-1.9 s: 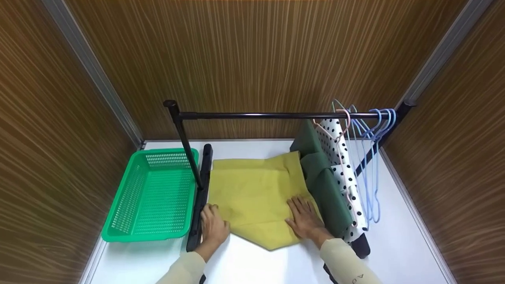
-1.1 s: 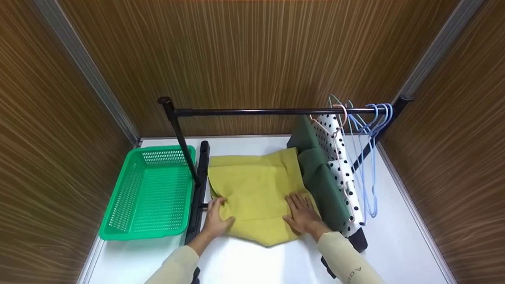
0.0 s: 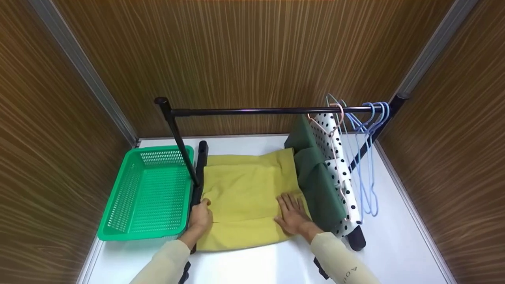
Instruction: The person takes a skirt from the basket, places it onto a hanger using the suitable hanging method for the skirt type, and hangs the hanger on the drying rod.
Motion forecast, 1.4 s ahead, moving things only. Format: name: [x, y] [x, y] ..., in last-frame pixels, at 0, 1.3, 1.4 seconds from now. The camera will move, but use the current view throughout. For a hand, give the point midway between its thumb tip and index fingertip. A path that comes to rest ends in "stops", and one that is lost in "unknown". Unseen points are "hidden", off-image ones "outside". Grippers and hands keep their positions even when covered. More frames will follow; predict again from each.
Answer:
left hand: [214, 204] [193, 197] unknown
right hand: [281, 204] [301, 157] unknown

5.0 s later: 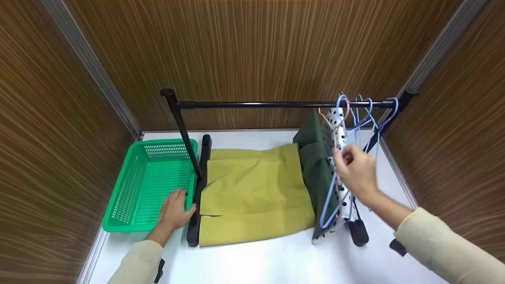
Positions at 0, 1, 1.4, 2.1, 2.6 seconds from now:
light blue wire hanger: [339, 163] [256, 200] [269, 197] [298, 185] hidden
right hand: [342, 152] [264, 207] [281, 195] [305, 179] unknown

